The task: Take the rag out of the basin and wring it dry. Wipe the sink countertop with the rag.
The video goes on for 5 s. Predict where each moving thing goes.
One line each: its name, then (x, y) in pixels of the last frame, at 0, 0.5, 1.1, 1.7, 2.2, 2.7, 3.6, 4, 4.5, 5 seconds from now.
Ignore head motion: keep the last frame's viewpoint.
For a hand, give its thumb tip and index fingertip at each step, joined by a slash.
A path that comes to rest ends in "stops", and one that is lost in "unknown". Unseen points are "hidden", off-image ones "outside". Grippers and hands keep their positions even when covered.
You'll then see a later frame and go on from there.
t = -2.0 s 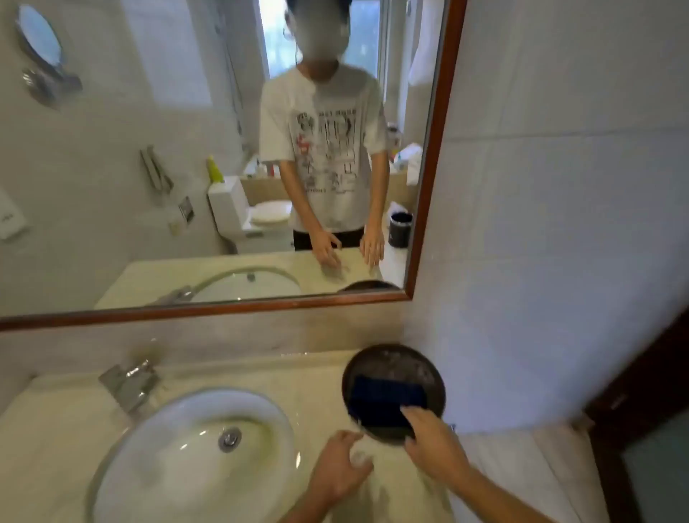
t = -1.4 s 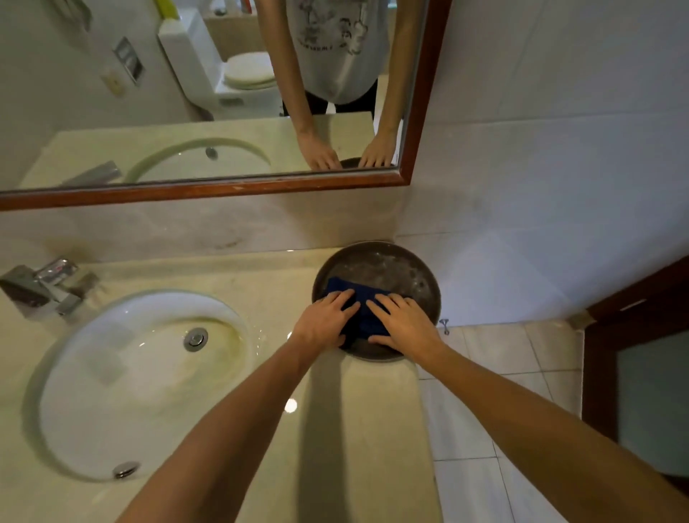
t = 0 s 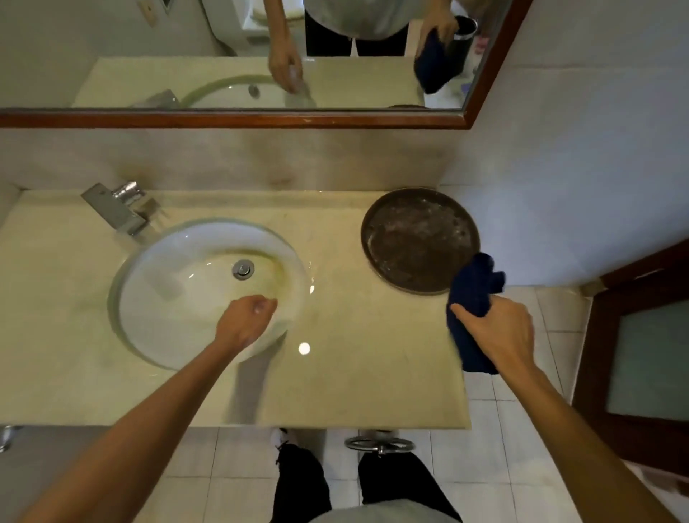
dark blue rag: (470, 302) (398, 315) (252, 289) (433, 352) (332, 352) (170, 314) (197, 331) (271, 267) (229, 187) (251, 198)
left hand: (277, 300)/(275, 315) (223, 333)/(227, 344) (208, 328)/(219, 342) (218, 329)/(220, 350) (213, 320)/(227, 341) (93, 266)/(121, 268) (179, 322)/(196, 334) (180, 320)/(191, 340) (186, 321)/(192, 335) (189, 319)/(193, 334)
right hand: (457, 305)/(478, 324) (392, 324)/(406, 317) (258, 291)/(263, 287) (432, 375)/(442, 359) (328, 369)/(339, 363) (174, 307)/(184, 305) (202, 343)/(209, 338) (275, 268)/(283, 265) (227, 195)/(241, 183) (255, 207)/(261, 206)

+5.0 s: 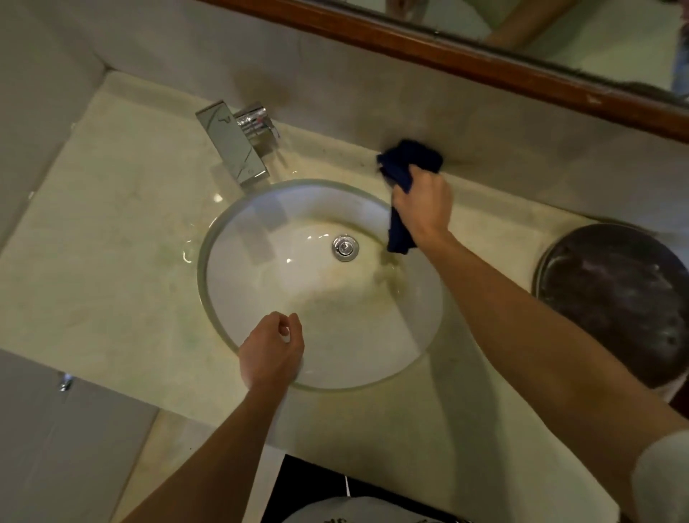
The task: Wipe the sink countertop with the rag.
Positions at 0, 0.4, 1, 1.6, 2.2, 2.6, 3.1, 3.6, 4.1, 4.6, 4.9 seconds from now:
dark blue rag: (403, 175) (365, 169) (437, 251) (550, 218) (466, 220) (375, 292) (486, 193) (451, 304) (329, 344) (552, 410) (443, 351)
left hand: (290, 314)/(290, 331) (289, 315)/(287, 339) (288, 315)/(286, 343) (288, 315)/(286, 345) (291, 314)/(290, 343) (291, 317)/(287, 349) (294, 317)/(288, 349) (293, 316)/(286, 349) (271, 317)/(283, 342) (283, 320)/(286, 354) (290, 317)/(285, 351)
right hand: (402, 187)/(409, 188) (394, 171)/(386, 150) (467, 266)/(448, 246) (572, 196)/(569, 180) (474, 237)/(476, 219) (385, 291)/(383, 286) (506, 211)/(504, 190) (459, 334)/(463, 308) (334, 350)/(336, 343) (558, 426)/(568, 412) (433, 374)/(445, 357)

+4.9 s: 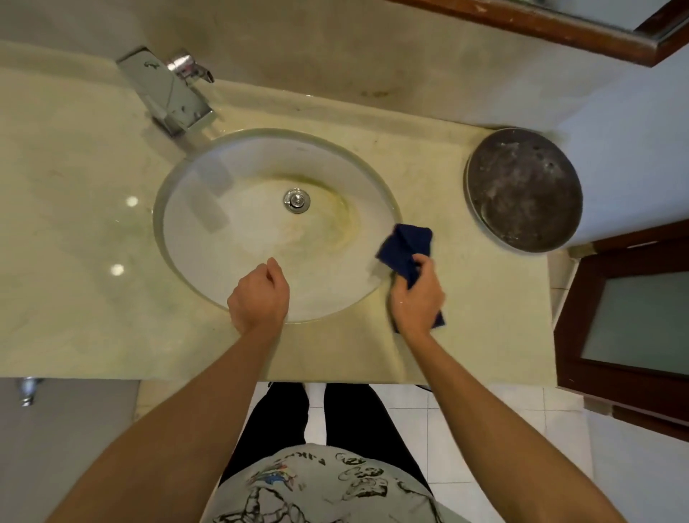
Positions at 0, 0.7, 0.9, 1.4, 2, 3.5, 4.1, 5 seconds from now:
dark blue rag: (408, 257) (408, 236) (407, 241) (400, 243) (333, 92) (393, 140) (392, 261) (449, 271)
left hand: (266, 261)/(269, 294) (402, 245)/(387, 231) (406, 224)/(398, 219) (372, 218)/(381, 230) (304, 258)/(318, 273) (310, 271)/(310, 301) stops
right hand: (404, 278)/(410, 261) (425, 214)/(409, 213) (433, 239)/(426, 237) (423, 236)/(403, 216) (346, 119)/(352, 92) (406, 157)/(406, 132) (405, 271)/(403, 263) (445, 278)/(456, 283)

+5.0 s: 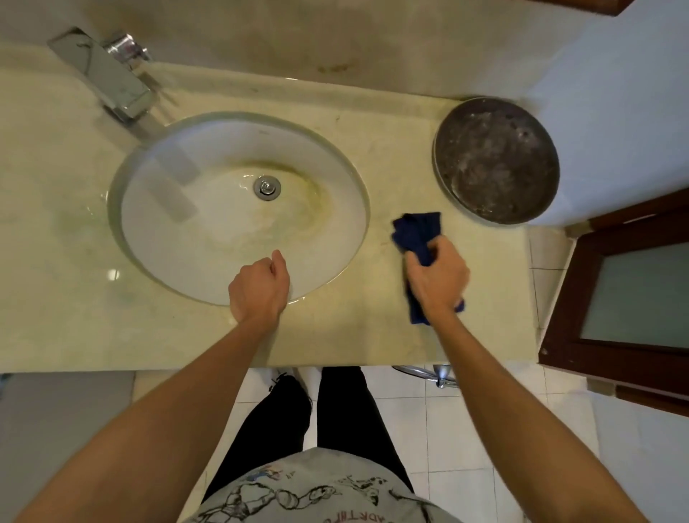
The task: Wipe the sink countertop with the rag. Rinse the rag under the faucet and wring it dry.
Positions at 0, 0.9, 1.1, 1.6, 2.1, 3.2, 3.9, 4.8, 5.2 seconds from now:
dark blue rag: (417, 246) (499, 294) (428, 282) (258, 303) (219, 295) (314, 242) (299, 156) (247, 175) (201, 162)
left hand: (273, 252)/(273, 288) (266, 254)/(270, 283) (268, 255)/(277, 281) (223, 219)/(250, 244) (126, 212)/(151, 210) (213, 253)/(227, 257) (232, 251)/(234, 259) (279, 175)/(264, 167) (212, 174)/(220, 164)
right hand: (413, 254)/(424, 258) (490, 306)/(505, 309) (424, 294)/(438, 297) (254, 323)/(271, 321) (218, 278)/(227, 281) (317, 223)/(324, 221) (301, 165)/(309, 163) (275, 213)/(262, 191) (183, 64)/(192, 70)

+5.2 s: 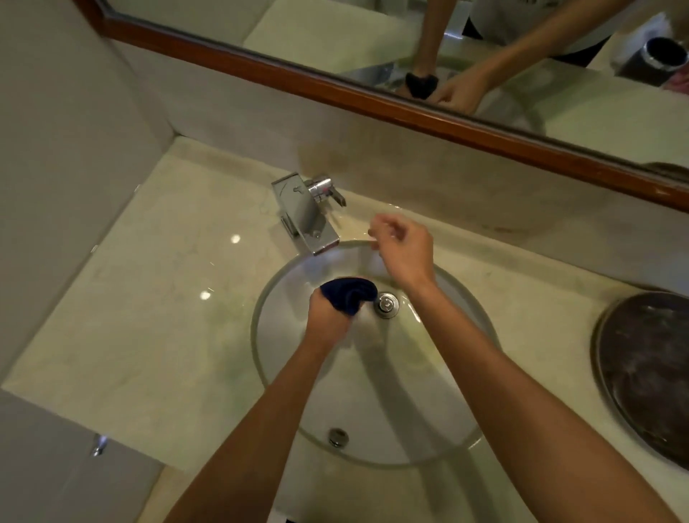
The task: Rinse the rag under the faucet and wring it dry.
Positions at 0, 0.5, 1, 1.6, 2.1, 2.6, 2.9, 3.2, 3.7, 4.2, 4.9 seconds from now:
dark blue rag: (348, 293) (345, 302) (349, 312) (343, 303) (338, 299) (332, 294) (325, 286) (327, 285) (326, 290) (327, 290) (394, 344)
left hand: (353, 304)/(366, 303) (356, 307)/(357, 284) (354, 300)/(359, 287) (357, 321)/(328, 278) (339, 281)/(325, 270) (346, 298)/(330, 282) (336, 291)/(323, 273) (340, 287)/(327, 271) (340, 290)/(324, 277) (341, 287)/(327, 276) (386, 291)/(399, 285)
right hand: (371, 219)/(372, 219) (341, 193)/(336, 191) (344, 288)/(333, 313) (340, 272)/(331, 279) (328, 326)/(351, 273) (326, 286)/(322, 298) (333, 317)/(339, 277) (367, 291)/(361, 306) (359, 238)/(356, 225) (342, 224)/(342, 205) (411, 308)/(356, 338)

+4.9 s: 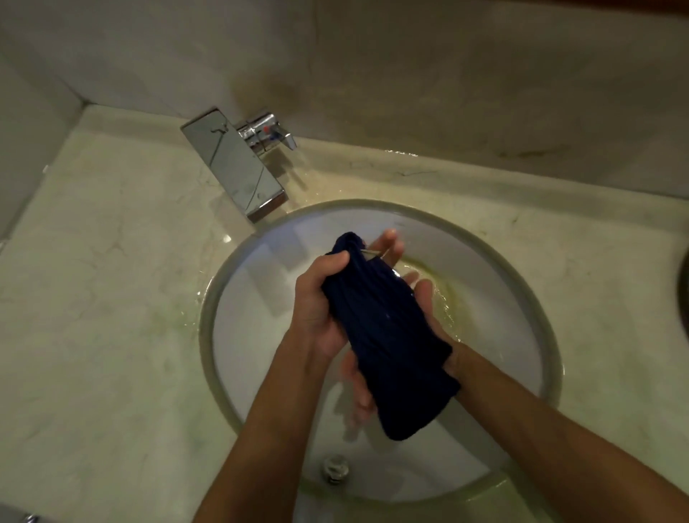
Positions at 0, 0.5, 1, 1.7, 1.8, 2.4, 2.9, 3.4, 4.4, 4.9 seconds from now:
dark blue rag: (388, 336) (364, 321) (381, 315) (372, 297) (375, 301) (394, 308) (372, 328) (365, 311) (355, 325) (337, 336)
left hand: (365, 257)/(386, 248) (379, 274)/(380, 267) (337, 264)/(361, 260) (381, 242)/(379, 250) (385, 259)/(381, 259) (365, 263)/(386, 255) (383, 240)/(396, 238) (378, 238)/(390, 243) (360, 248)/(371, 262) (347, 233)/(351, 250)
right hand: (407, 277)/(333, 334) (335, 345)/(354, 349) (359, 325)/(365, 328) (333, 301)/(356, 313) (348, 314)/(358, 322) (386, 304)/(360, 313) (342, 359)/(347, 373) (340, 346)/(366, 356) (338, 370)/(359, 384) (313, 337)/(285, 337)

